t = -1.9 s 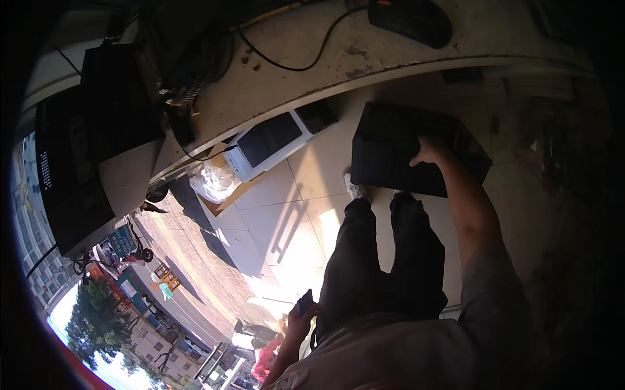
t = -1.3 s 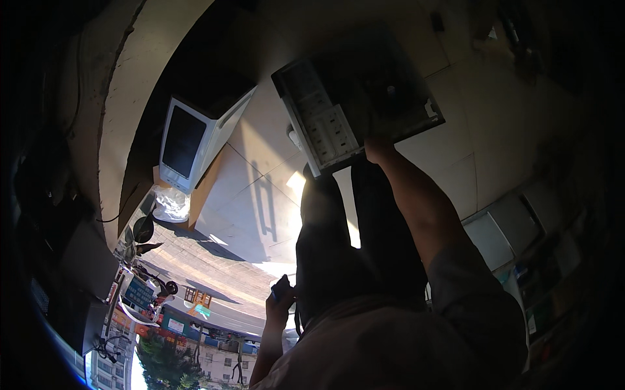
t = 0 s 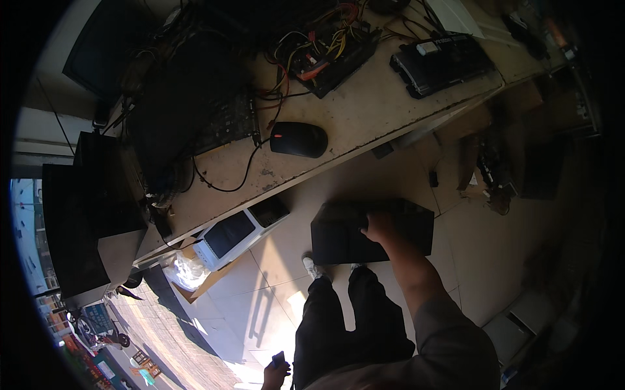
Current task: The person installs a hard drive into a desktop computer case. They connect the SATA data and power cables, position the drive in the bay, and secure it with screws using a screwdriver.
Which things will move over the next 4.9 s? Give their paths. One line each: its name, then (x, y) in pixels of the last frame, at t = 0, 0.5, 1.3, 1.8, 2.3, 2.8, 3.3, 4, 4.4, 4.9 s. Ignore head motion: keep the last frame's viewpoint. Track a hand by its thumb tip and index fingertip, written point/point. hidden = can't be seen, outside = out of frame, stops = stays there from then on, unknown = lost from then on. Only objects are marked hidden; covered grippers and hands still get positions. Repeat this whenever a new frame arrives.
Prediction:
black computer tower with empty drive bays: (371, 232) (371, 227) (333, 213) stops
blue Netac SSD: (278, 360) (269, 362) (200, 313) (168, 300) (141, 162) (131, 200) (134, 215) (131, 201) (132, 196) (137, 183)
black embossed case side panel: (186, 102) (186, 102) (186, 102) (185, 107) (195, 127) (200, 154) (200, 161) (182, 154) (175, 148) (173, 138)
left hand: (282, 362)/(279, 356) (275, 360)/(274, 358) (205, 318)/(207, 318) (174, 307)/(175, 294) (147, 163)/(149, 158) (136, 196)/(141, 189) (137, 216)/(140, 204) (134, 198)/(139, 193) (136, 193)/(141, 189) (139, 182)/(143, 178)
right hand: (364, 233)/(371, 216) (369, 247)/(375, 236) (311, 246)/(324, 236) (232, 82)/(247, 64) (234, 74)/(253, 58) (259, 34)/(255, 9) outside (191, 42)/(194, 40) (198, 66)/(203, 64) (158, 26)/(161, 31)

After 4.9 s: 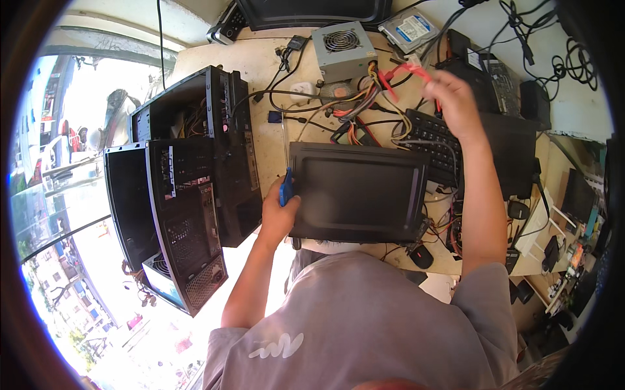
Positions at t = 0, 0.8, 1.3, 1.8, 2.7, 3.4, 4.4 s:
blue Netac SSD: (286, 188) (189, 363) (103, 270) (111, 271) (98, 264) (120, 243) (126, 240)
black embossed case side panel: (357, 193) (316, 220) stops
red SATA data cable: (400, 70) (340, 48) (120, 177) (91, 198) (118, 203) (129, 125) (223, 191)
left hand: (296, 198)/(291, 182) (192, 373)/(199, 324) (73, 269)/(77, 241) (88, 254)/(95, 241) (84, 238)/(97, 234) (94, 227)/(102, 217) (79, 216)/(83, 209)
right hand: (430, 82)/(424, 86) (592, 217)/(537, 183) unknown

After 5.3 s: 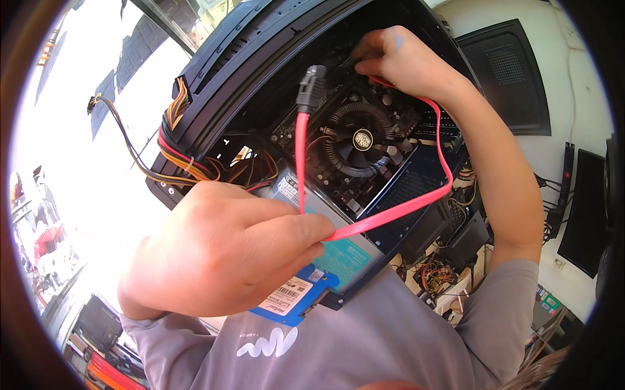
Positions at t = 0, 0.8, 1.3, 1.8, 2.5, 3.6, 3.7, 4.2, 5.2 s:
blue Netac SSD: (291, 291) (300, 270) (304, 270) (301, 272) (314, 146) (287, 162) (287, 161) (302, 164) (460, 93)
red SATA data cable: (400, 210) (390, 199) (395, 201) (394, 190) (517, 113) (503, 96) (502, 95) (498, 92) (510, 126)
yellow and black power lead: (127, 144) (127, 144) (127, 144) (127, 144) (127, 144) (127, 144) (127, 144) (127, 144) (136, 92)
left hand: (312, 249)/(321, 224) (300, 238)/(312, 210) (294, 243)/(305, 217) (304, 233)/(313, 214) (330, 56)/(323, 54) (327, 78)/(283, 106) (328, 77)/(283, 106) (345, 84)/(299, 112) (175, 68)/(195, 53)
right hand: (362, 70)/(359, 59) (349, 80)/(343, 71) (347, 78)/(341, 69) (340, 77)/(338, 70) (482, 146)/(435, 122) (425, 176)/(431, 174) (426, 171)/(432, 175) (421, 189)/(429, 177) (474, 159)/(468, 135)

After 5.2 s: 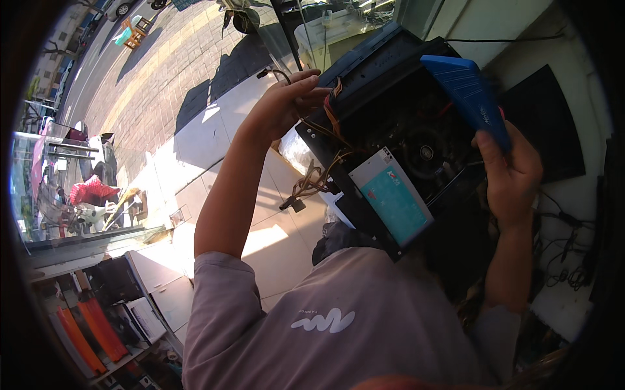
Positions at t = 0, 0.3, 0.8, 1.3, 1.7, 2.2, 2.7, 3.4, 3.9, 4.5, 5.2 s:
blue Netac SSD: (469, 97) (477, 100) (477, 102) (487, 103) (459, 73) (405, 59) (411, 53) (416, 46) (435, 85) (484, 53) (465, 42)
red SATA data cable: (500, 112) (450, 107) (448, 108) (446, 108) (465, 111) (490, 116) (488, 124) (494, 118) (489, 113) (459, 147) hidden
multicolored SATA power cable bundle: (310, 181) (310, 181) (310, 181) (304, 170) (359, 151) (407, 118) (412, 111) (408, 105) (411, 122) (418, 112) (393, 114)
yellow and black power lead: (285, 80) (304, 65) (308, 92) (332, 59) stops
left hand: (312, 76)/(316, 75) (323, 70)/(326, 52) (288, 66)/(290, 72) (304, 188)/(307, 166) (364, 137)/(374, 129) (389, 110)/(394, 103) (392, 108)/(400, 91) (371, 87)/(379, 72) (385, 114)/(394, 105) (375, 113)/(386, 99) (376, 91)/(389, 64)
right hand: (481, 132)/(479, 124) (488, 136)/(485, 138) (489, 140)/(484, 141) (496, 144)/(491, 148) (464, 134)/(461, 96) (422, 112)/(418, 88) (423, 111)/(420, 81) (421, 105)/(424, 77) (421, 127)/(425, 121) (462, 85)/(445, 100) (444, 74)/(434, 67)

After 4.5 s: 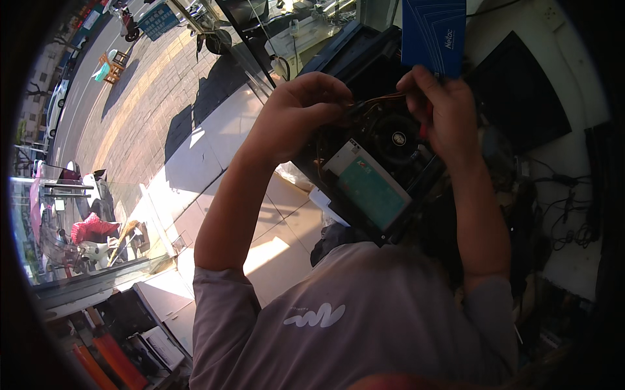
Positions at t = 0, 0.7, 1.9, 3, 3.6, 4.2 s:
blue Netac SSD: (434, 31) (412, 25) (383, 30) (470, 30) (463, 35) (426, 25)
red SATA data cable: (426, 127) hidden hidden (424, 153) (440, 141) hidden
multicolored SATA power cable bundle: (376, 100) (355, 106) (369, 111) (387, 108) (405, 94) (406, 114)
left hand: (339, 110)/(347, 95) (337, 90)/(346, 62) (351, 125)/(359, 108) (295, 50)/(304, 38) (225, 164)/(230, 153) (373, 112)/(374, 64)
right hand: (417, 67)/(404, 84) (397, 60)/(387, 56) (379, 87)/(388, 82) (440, 106)/(425, 112) (446, 95)/(435, 94) (449, 73)/(431, 77)

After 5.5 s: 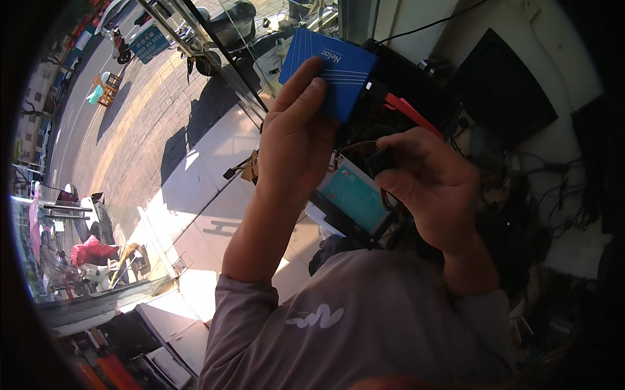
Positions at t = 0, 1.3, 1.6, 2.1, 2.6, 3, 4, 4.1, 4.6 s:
blue Netac SSD: (327, 73) (316, 89) (314, 92) (315, 96) (380, 64) (434, 50) (428, 101) (423, 89) (404, 89)
red SATA data cable: (412, 113) (431, 111) (429, 111) (426, 114) (399, 162) (389, 106) (380, 113) (375, 119) (382, 128)
multicolored SATA power cable bundle: (376, 161) (377, 133) (376, 135) (373, 142) (372, 165) (377, 123) (379, 81) (382, 72) hidden
left hand: (310, 81)/(314, 58) (314, 115)/(314, 89) (312, 116)/(321, 94) (311, 125)/(321, 106) (344, 46)/outside (413, 83)/(410, 62) (370, 86)/(355, 85) (373, 76)/(354, 75) (398, 98)/(381, 82)
right hand: (383, 170)/(377, 145) (386, 131)/(376, 121) (383, 129)/(371, 126) (372, 130)/(366, 141) (412, 151)/(403, 99) (464, 53)/(447, 43) (437, 102)/(440, 104) stops

